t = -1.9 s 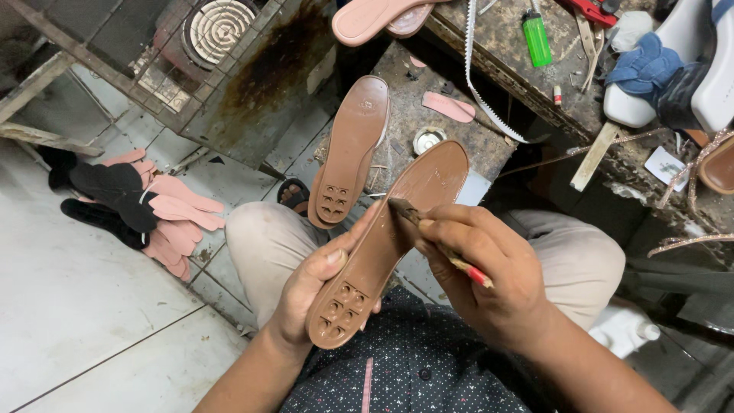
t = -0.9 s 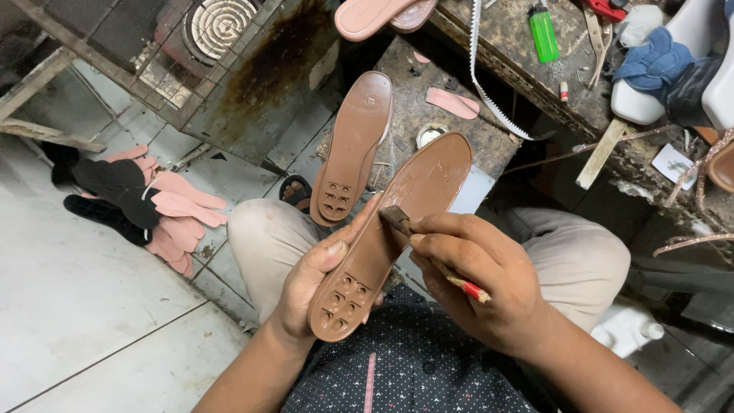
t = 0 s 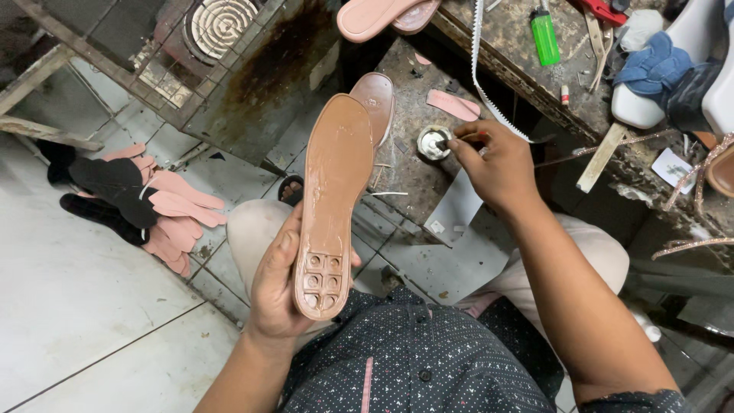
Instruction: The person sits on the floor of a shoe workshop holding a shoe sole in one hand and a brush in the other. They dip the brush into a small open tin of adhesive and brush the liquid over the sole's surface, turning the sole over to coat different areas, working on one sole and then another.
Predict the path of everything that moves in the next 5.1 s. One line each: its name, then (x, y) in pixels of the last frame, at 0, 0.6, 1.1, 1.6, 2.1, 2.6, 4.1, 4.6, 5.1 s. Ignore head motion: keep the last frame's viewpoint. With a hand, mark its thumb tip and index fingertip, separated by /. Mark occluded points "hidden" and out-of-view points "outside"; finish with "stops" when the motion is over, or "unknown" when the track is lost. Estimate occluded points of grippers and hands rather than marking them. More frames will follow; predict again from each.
brown rubber shoe sole: (330, 206) (330, 201) (365, 213) (394, 220) (396, 227) (396, 224) (395, 218) (391, 227) (397, 241)
glue brush with red-tipped handle: (461, 141) (456, 139) (504, 182) (472, 240) (453, 236) (440, 250) (410, 309) (421, 282) (481, 213)
left hand: (282, 235)/(326, 194) (279, 238)/(316, 190) (300, 237)/(348, 200) (336, 254)/(378, 206) (342, 254)/(383, 209) (344, 250)/(386, 207) (342, 244)/(381, 201) (342, 243)/(385, 209) (352, 243)/(381, 243)
right hand: (453, 141)/(461, 131) (450, 144)/(458, 137) (500, 193)/(497, 179) (447, 243)/(460, 223) (426, 247)/(439, 225) (421, 258)/(427, 234) (400, 312)/(400, 287) (423, 280)/(426, 262) (469, 219)/(474, 212)

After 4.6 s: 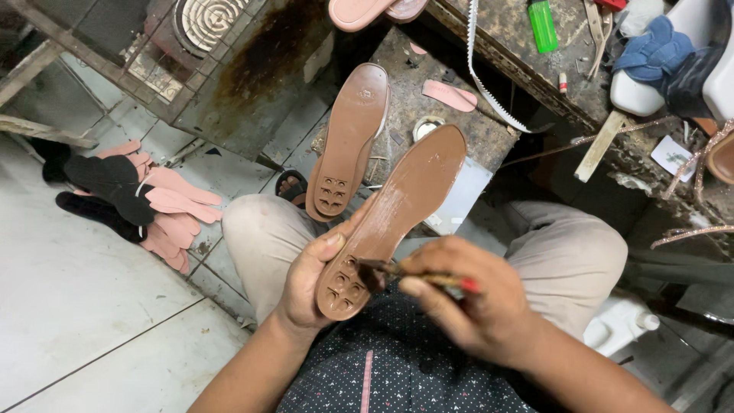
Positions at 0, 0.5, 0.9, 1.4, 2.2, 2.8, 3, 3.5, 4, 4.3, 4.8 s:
brown rubber shoe sole: (388, 220) (395, 235) (394, 235) (399, 231) (455, 229) (450, 234) (448, 229) (441, 223) (437, 219) (398, 246) (379, 254)
glue brush with red-tipped handle: (417, 275) (479, 205) (464, 199) (439, 234) (456, 359) (499, 300) (484, 308) (471, 284) (624, 289) (681, 287) (622, 278)
left hand: (339, 237)/(381, 202) (350, 237)/(379, 237) (349, 239)/(377, 238) (357, 232)/(386, 231) (397, 231)/(444, 217) (395, 233)/(443, 220) (397, 237)/(442, 214) (393, 233)/(435, 204) (377, 228)/(422, 206) (323, 249)/(383, 226) (301, 258)/(368, 234)
right hand: (420, 273)/(423, 255) (467, 211)/(472, 204) (441, 208)/(447, 202) (444, 233)/(447, 226) (453, 346)/(452, 335) (486, 309)/(489, 296) (470, 317)/(474, 297) (454, 290)/(456, 279) (623, 286)/(622, 278) (697, 292)/(680, 285) (638, 277)/(623, 269)

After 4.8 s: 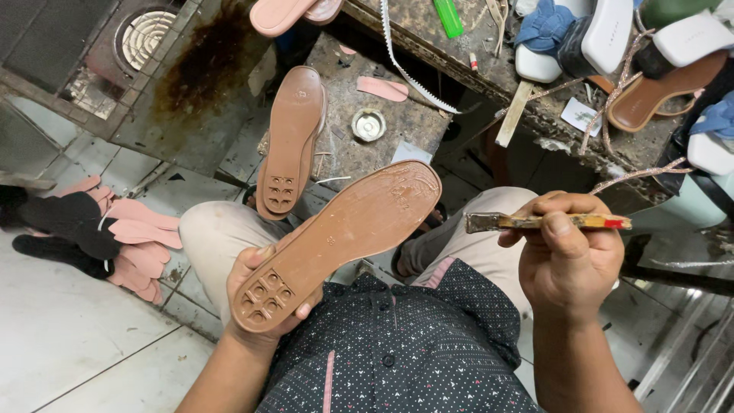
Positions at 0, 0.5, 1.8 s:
brown rubber shoe sole: (334, 240) (334, 237) (344, 185)
left hand: (257, 252)/(322, 222) (257, 247)/(321, 218) (307, 231)/(325, 167)
right hand: (558, 218)/(548, 214) (550, 217)/(539, 212) (435, 269)/(437, 210)

